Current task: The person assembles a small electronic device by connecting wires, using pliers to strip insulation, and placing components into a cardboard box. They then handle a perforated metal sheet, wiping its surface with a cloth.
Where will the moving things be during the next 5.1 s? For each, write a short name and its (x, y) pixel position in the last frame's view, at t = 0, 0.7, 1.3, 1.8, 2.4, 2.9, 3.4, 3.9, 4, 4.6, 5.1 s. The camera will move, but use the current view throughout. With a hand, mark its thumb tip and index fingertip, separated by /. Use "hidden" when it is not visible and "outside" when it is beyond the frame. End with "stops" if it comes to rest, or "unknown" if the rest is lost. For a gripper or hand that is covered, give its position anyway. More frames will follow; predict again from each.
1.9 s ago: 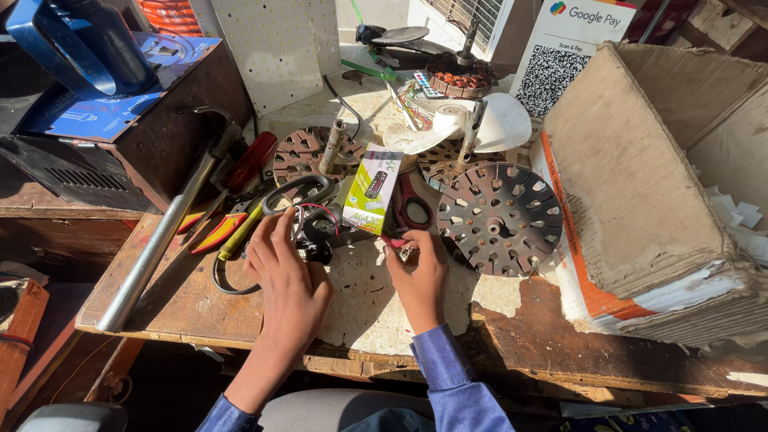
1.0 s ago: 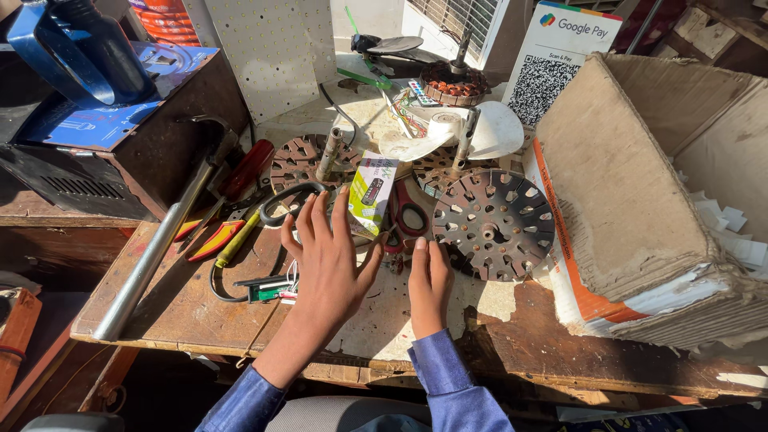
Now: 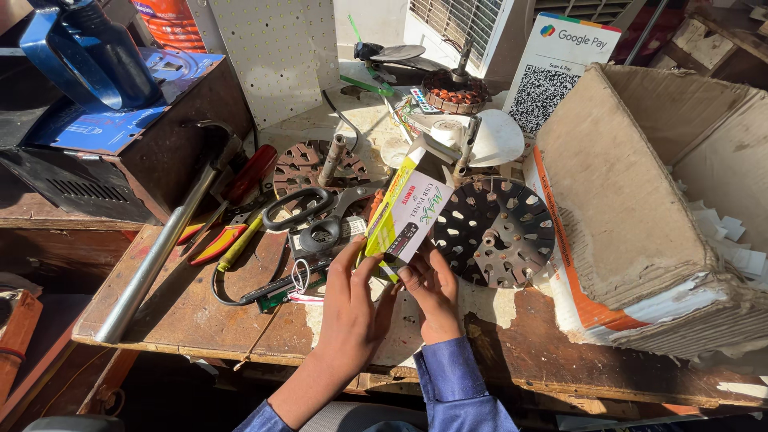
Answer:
small green and white cardboard box: (408, 211) (398, 239) (438, 271) (430, 267) (442, 266) (449, 279) (431, 249) (434, 247) stops
left hand: (393, 287)/(373, 250) (401, 275)/(363, 223) (431, 312)/(442, 259) (437, 291)/(417, 249) (422, 307)/(440, 254) (420, 313)/(439, 243) (405, 263)/(411, 205) (411, 272)/(411, 207) (417, 272)/(410, 207) (409, 256)/(423, 233) (405, 250)/(418, 221)
right hand: (401, 271)/(415, 235) (391, 285)/(401, 248) (464, 276)/(442, 252) (473, 273)/(442, 253) (469, 290)/(444, 256) (464, 300)/(456, 253) (454, 285)/(444, 254) (457, 279)/(442, 246) (461, 277)/(448, 242) (481, 276)/(462, 244) (472, 277)/(449, 248)

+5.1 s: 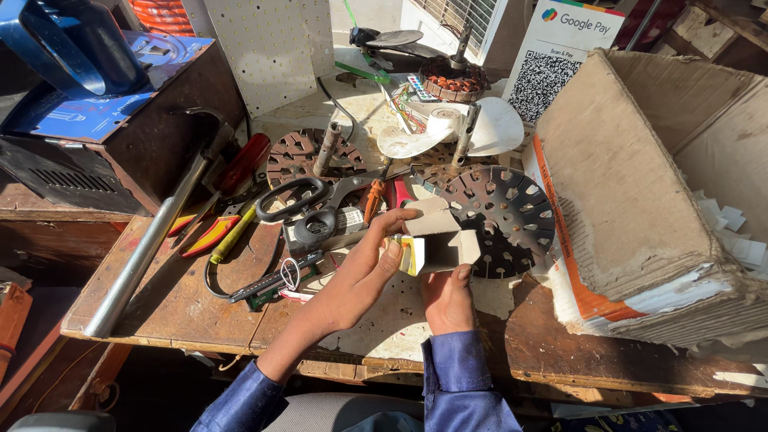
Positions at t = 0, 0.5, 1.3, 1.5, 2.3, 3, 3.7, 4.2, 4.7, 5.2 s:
small green and white cardboard box: (434, 242) (432, 243) (428, 250) (428, 250) (419, 251) (423, 249) (420, 247) (420, 246) (437, 249) (442, 252)
black USB panel module with red and white wires: (276, 280) (276, 280) (276, 280) (276, 280) (276, 280) (276, 280) (240, 294) (307, 231) (403, 239) (422, 256)
left hand: (401, 243)/(414, 213) (428, 263)/(410, 219) (403, 258)/(407, 231) (401, 261)/(406, 235) (389, 281)/(378, 222) (387, 264)/(377, 223) (290, 281)/(287, 215) (338, 267)/(281, 191) (410, 256)/(409, 198) (412, 265)/(428, 219)
right hand: (469, 269)/(446, 239) (454, 275)/(441, 248) (459, 272)/(446, 225) (467, 268)/(443, 226) (453, 275)/(439, 236) (444, 274)/(443, 236) (436, 274)/(443, 235) (431, 271)/(435, 231) stops

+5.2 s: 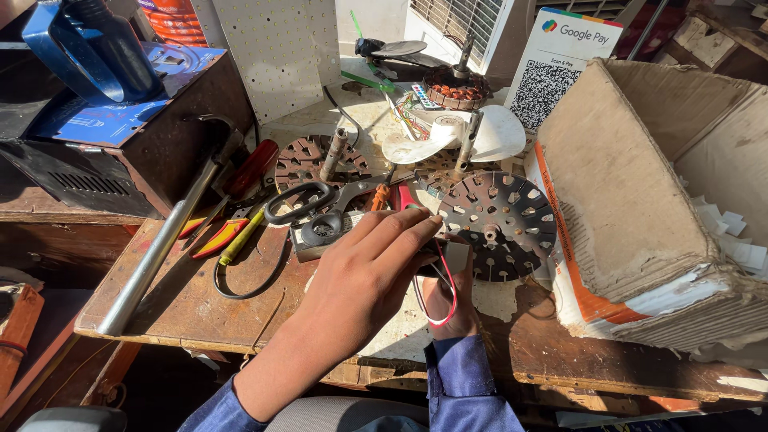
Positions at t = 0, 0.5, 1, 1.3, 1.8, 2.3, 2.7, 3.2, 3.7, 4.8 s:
small green and white cardboard box: (446, 253) (441, 251) (441, 247) (439, 245) (441, 241) (441, 240) (399, 244) (409, 242) (407, 243) (424, 243)
black USB panel module with red and white wires: (427, 252) (428, 255) (431, 253) (431, 252) (446, 243) (442, 245) (399, 248) (411, 244) (406, 246) (421, 242)
left hand: (417, 262)/(433, 216) (415, 256)/(418, 235) (388, 266)/(408, 218) (415, 257)/(420, 220) (410, 290)/(429, 212) (407, 277)/(435, 226) (427, 306)/(442, 276) (420, 298)/(435, 264) (415, 300)/(426, 258) (403, 294)/(418, 246)

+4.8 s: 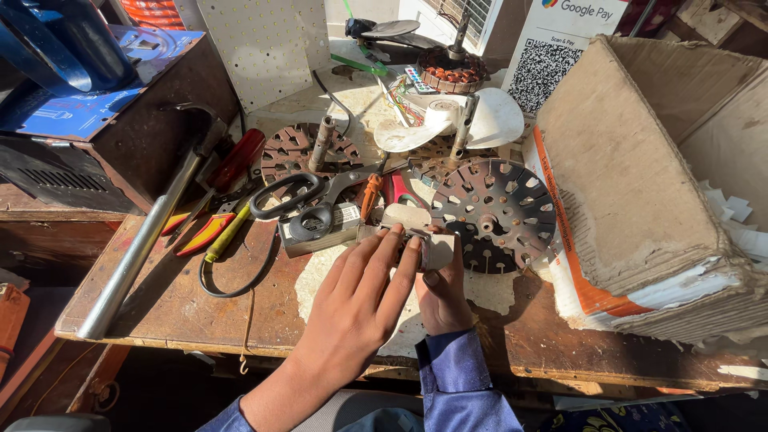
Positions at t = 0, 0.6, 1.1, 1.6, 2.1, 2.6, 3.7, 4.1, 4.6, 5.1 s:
small green and white cardboard box: (415, 239) (403, 238) (436, 225) (435, 215) (433, 215) (433, 219) (431, 223) (433, 226) (429, 217) (445, 224)
black USB panel module with red and white wires: (410, 240) (399, 243) (425, 241) (433, 213) (432, 211) (432, 216) (431, 215) (431, 229) (429, 232) (445, 223)
left hand: (393, 294)/(407, 244) (400, 305)/(420, 254) (384, 280)/(412, 242) (376, 250)/(388, 220) (387, 250)/(396, 225) (383, 241)/(388, 230) (407, 216)/(413, 198) (403, 236)/(419, 220) (413, 240)/(422, 230) (384, 248)/(413, 192)
right hand: (429, 277)/(432, 227) (428, 275)/(429, 226) (397, 263)/(411, 228) (413, 253)/(434, 229) (419, 255)/(449, 226) (417, 259)/(448, 231) (403, 259)/(428, 222) (396, 261)/(430, 216) (404, 259)/(425, 225) (419, 258)/(448, 221)

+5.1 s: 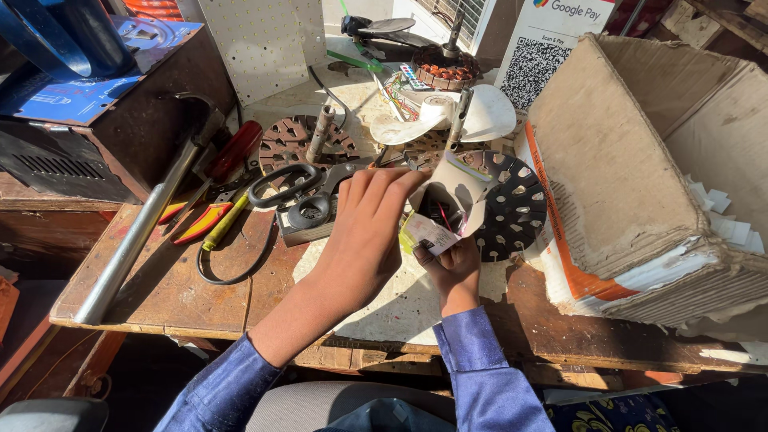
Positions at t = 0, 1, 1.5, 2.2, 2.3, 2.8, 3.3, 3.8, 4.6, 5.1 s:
small green and white cardboard box: (442, 214) (435, 215) (435, 208) (431, 208) (430, 211) (433, 208) (432, 193) (440, 197) (426, 218) (428, 223)
black USB panel module with red and white wires: (442, 212) (434, 220) (434, 225) (435, 232) (431, 229) (432, 223) hidden hidden hidden hidden
left hand: (388, 229)/(418, 173) (373, 213)/(365, 190) (424, 254)/(440, 212) (421, 255)/(439, 194) (423, 244)/(422, 182) (425, 254)/(432, 184) (429, 252)/(448, 191) (424, 213)/(395, 154) (427, 190)/(418, 178) (432, 203)/(439, 172)
right hand: (417, 246)/(445, 210) (417, 243)/(439, 209) (413, 250)/(435, 208) (418, 252)/(430, 211) (420, 253)/(428, 210) (414, 250)/(431, 211) (427, 237)/(454, 202) (431, 227)/(486, 190) (435, 209)/(442, 192) (441, 208)/(465, 168)

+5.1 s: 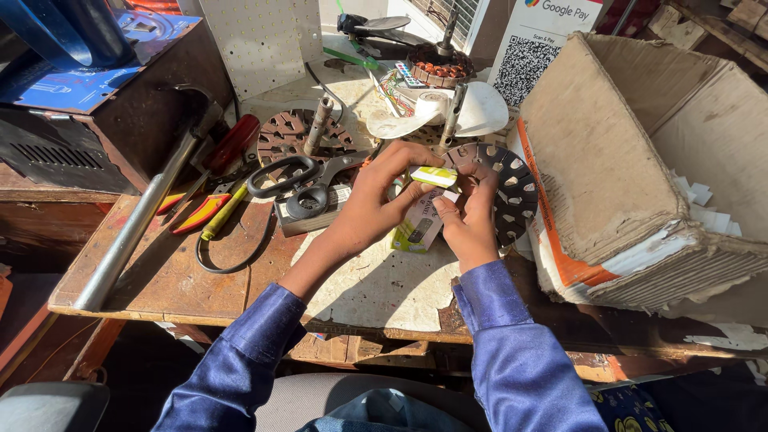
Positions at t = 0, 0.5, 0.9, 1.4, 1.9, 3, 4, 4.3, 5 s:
small green and white cardboard box: (424, 211) (423, 214) (419, 214) (422, 212) (426, 210) (427, 206) (427, 197) (377, 149) (244, 79)
left hand: (428, 190)/(435, 161) (430, 177)/(421, 167) (421, 178)/(423, 165) (421, 176)/(418, 161) (412, 202)/(422, 172) (407, 216)/(419, 189) (406, 220)/(428, 170) (372, 162)/(349, 114) (246, 61)/(207, 45)
right hand: (437, 198)/(459, 159) (434, 207)/(438, 161) (428, 202)/(437, 160) (424, 213)/(436, 168) (428, 214)/(436, 164) (441, 191)/(434, 177) (436, 207)/(447, 183) (405, 215)/(416, 181) (391, 212)/(407, 172)

